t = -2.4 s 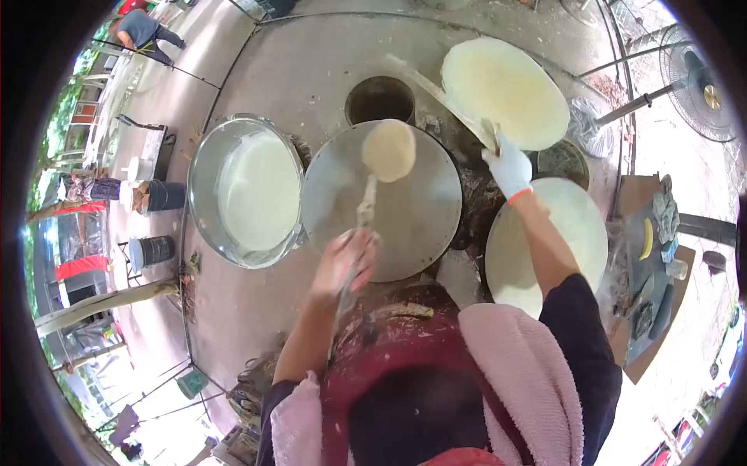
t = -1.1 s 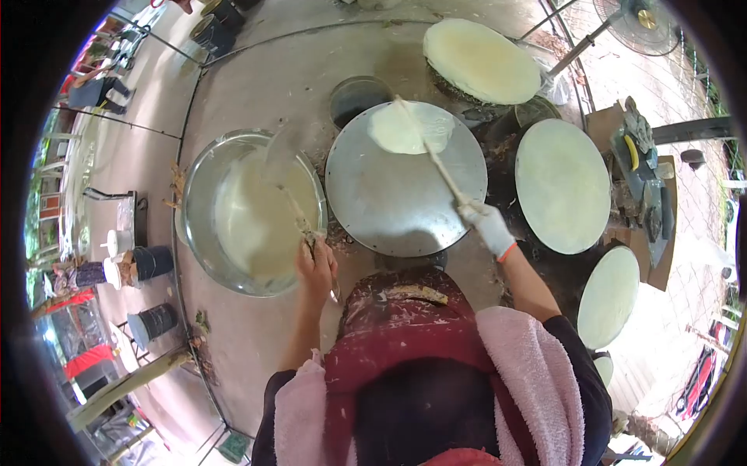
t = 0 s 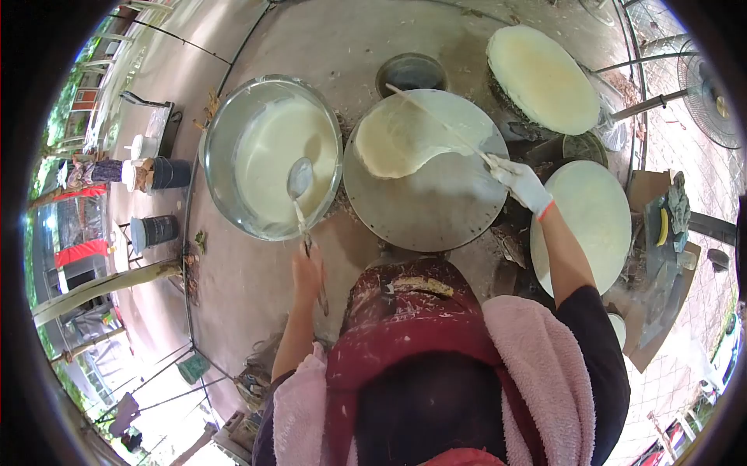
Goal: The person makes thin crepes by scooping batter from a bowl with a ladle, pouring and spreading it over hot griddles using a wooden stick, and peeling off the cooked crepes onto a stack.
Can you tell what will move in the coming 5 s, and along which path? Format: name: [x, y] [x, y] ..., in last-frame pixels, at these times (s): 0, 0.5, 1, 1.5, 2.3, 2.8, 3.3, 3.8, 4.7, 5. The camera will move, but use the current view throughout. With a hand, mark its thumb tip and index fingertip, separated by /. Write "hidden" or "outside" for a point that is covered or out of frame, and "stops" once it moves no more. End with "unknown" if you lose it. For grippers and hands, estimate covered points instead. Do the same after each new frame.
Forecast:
metal ladle: [301, 219] [333, 194] [367, 261] [256, 252] [303, 279] [322, 276] [322, 280] [353, 273] [387, 216] [358, 191]
long wooden stick: [455, 134] [434, 162] [460, 220] [403, 248] [452, 236] [491, 203] [490, 216] [494, 243] [434, 241] [452, 237]
left hand: [316, 244]/[319, 251] [332, 221]/[325, 219] [351, 287]/[347, 280] [268, 279]/[271, 281] [321, 305]/[325, 308] [340, 303]/[341, 306] [340, 307]/[343, 310] [368, 301]/[369, 306] [395, 228]/[387, 232] [327, 200]/[335, 207]
right hand: [495, 173]/[489, 163] [483, 186]/[472, 169] [460, 276]/[456, 269] [395, 254]/[400, 253] [470, 277]/[477, 278] [503, 235]/[515, 219] [492, 246]/[504, 225] [503, 274]/[497, 265] [419, 285]/[425, 273] [426, 281]/[437, 269]

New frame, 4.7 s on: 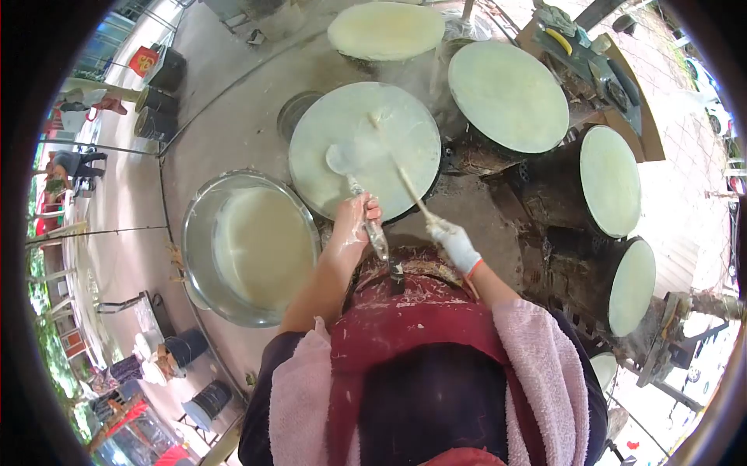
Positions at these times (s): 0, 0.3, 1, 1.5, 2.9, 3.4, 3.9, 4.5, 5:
metal ladle: [354, 186] [319, 188] [555, 226] [651, 324] [640, 369] [626, 387] [401, 358] [278, 241] [303, 310]
long wooden stick: [409, 186] [417, 169] [593, 315] [639, 361] outside [578, 451] [582, 359] [392, 287] [347, 324]
thin round crepe: [602, 370] [602, 370] [602, 370] [591, 400] [589, 459] [573, 446] stops
left hand: [368, 190]/[364, 197] [303, 216]/[312, 213] [529, 223]/[536, 245] [648, 317]/[647, 334] [639, 365]/[636, 376] [620, 390]/[620, 398] [385, 371]/[393, 381] [273, 263]/[273, 264] [304, 325]/[310, 328]
right hand: [429, 228]/[426, 217] [431, 218]/[430, 204] [564, 346]/[569, 344] [616, 365]/[615, 376] outside outside [545, 375]/[558, 370] [414, 346]/[421, 328] [383, 361]/[384, 349]

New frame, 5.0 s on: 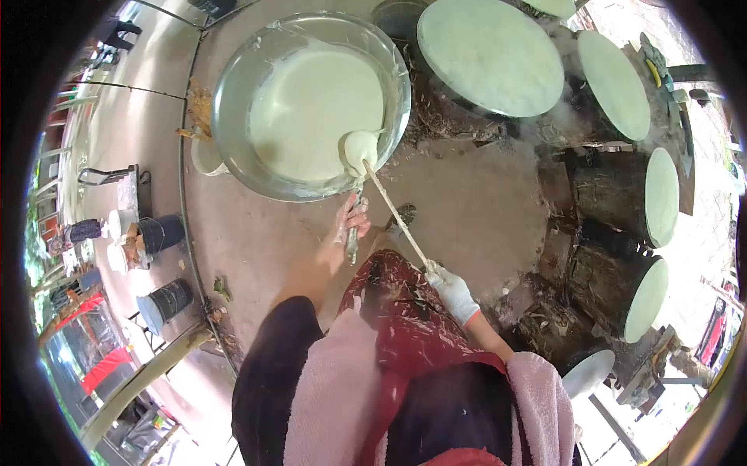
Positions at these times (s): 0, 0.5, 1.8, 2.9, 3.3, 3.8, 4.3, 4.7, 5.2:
metal ladle: [358, 181] [272, 141] [582, 428] [638, 380] [635, 371] [631, 368] [630, 363] [625, 366] [609, 364]
long wooden stick: [399, 219] [509, 221] [555, 436] [570, 411] [578, 414] [584, 401] [584, 400] [584, 399] [578, 396]
left hand: [352, 199]/[357, 207] [271, 180]/[280, 181] [581, 429]/[575, 428] [634, 378]/[631, 376] [631, 371]/[628, 369] [625, 370]/[621, 367] [625, 366]/[621, 363] [620, 365]/[623, 359] [612, 358]/[615, 353]
right hand: [432, 277]/[433, 264] [500, 310]/[512, 288] [540, 432]/[534, 435] [562, 408]/[558, 405] [566, 419]/[563, 413] [566, 413]/[565, 406] [561, 420]/[561, 413] [561, 423]/[559, 415] [554, 419]/[555, 411]

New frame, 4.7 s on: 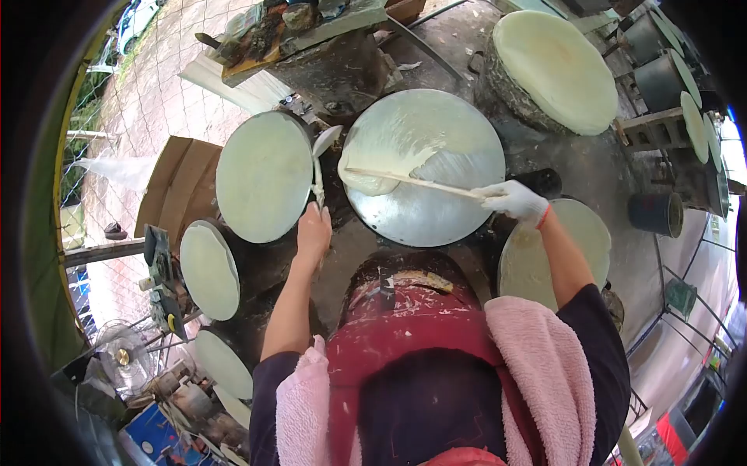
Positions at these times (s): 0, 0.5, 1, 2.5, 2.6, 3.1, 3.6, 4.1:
metal ladle: [319, 184] [344, 239] [265, 224] [367, 256] [367, 256] [383, 252] [422, 184] [394, 206]
long wooden stick: [423, 183] [426, 212] [345, 200] [472, 186] [479, 155] [479, 243] [477, 236] [415, 229]
left hand: [326, 207]/[318, 211] [334, 274]/[328, 274] [273, 260]/[275, 261] [370, 294]/[371, 294] [370, 295]/[371, 294] [385, 287]/[383, 290] [424, 201]/[420, 207] [403, 213]/[396, 217]
right hand: [485, 205]/[478, 197] [482, 240]/[473, 226] [345, 232]/[348, 236] [485, 242]/[503, 227] [493, 204]/[513, 190] [468, 279]/[470, 266] [480, 281]/[482, 268] [400, 273]/[399, 266]

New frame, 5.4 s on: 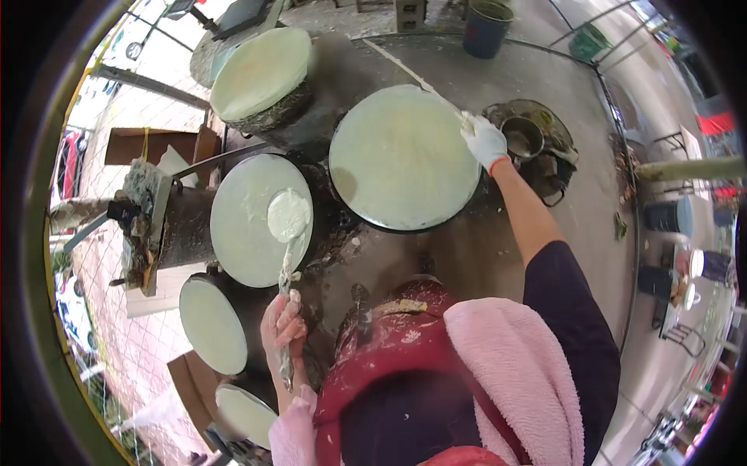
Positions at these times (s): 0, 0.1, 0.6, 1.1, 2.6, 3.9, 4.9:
metal ladle: [286, 266] [285, 268] [284, 268] [264, 272] [303, 424] [526, 408] outside
long wooden stick: [426, 86] [407, 72] [384, 77] [350, 64] hidden [488, 408] [474, 437]
thin round crepe: [404, 157] [404, 157] [404, 156] [394, 147] [258, 77] stops
left hand: [275, 299]/[290, 298] [278, 303]/[293, 300] [280, 307]/[295, 297] [260, 307]/[272, 301] [325, 437]/[325, 438] [532, 402]/[534, 398] outside
right hand: [465, 131]/[467, 114] [453, 109]/[452, 91] [437, 101]/[430, 90] [403, 99]/[391, 93] [199, 132]/[212, 123] [495, 393]/[480, 394] [505, 399]/[484, 400]

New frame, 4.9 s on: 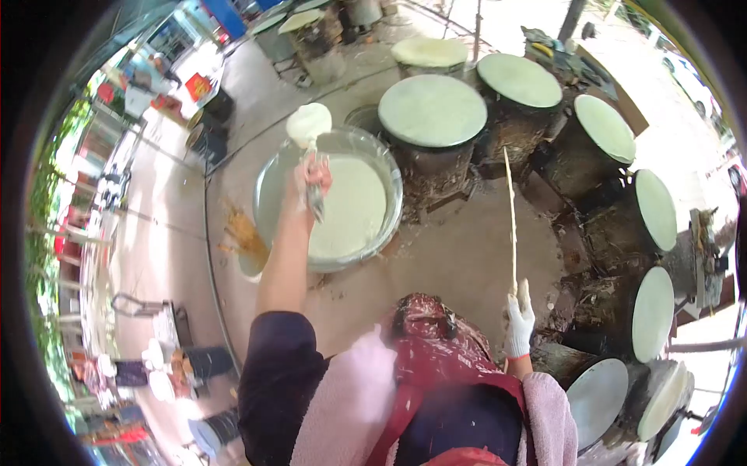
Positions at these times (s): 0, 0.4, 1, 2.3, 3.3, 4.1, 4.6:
metal ladle: [312, 151] [493, 170] [619, 434] [651, 388] [635, 368] [629, 365] [596, 375]
long wooden stick: [512, 227] [566, 288] [554, 464] [596, 439] [586, 441] [589, 430] [582, 429]
left hand: [312, 151]/[319, 156] [482, 175]/[483, 192] [617, 432]/[607, 434] [643, 386]/[639, 385] [626, 372]/[620, 372] [620, 366]/[620, 359] [587, 366]/[591, 359]
right hand: [513, 296]/[525, 282] [535, 344]/[542, 337] outside [579, 438]/[577, 435] [567, 457]/[569, 454] [569, 459]/[570, 453] [556, 462]/[557, 454]

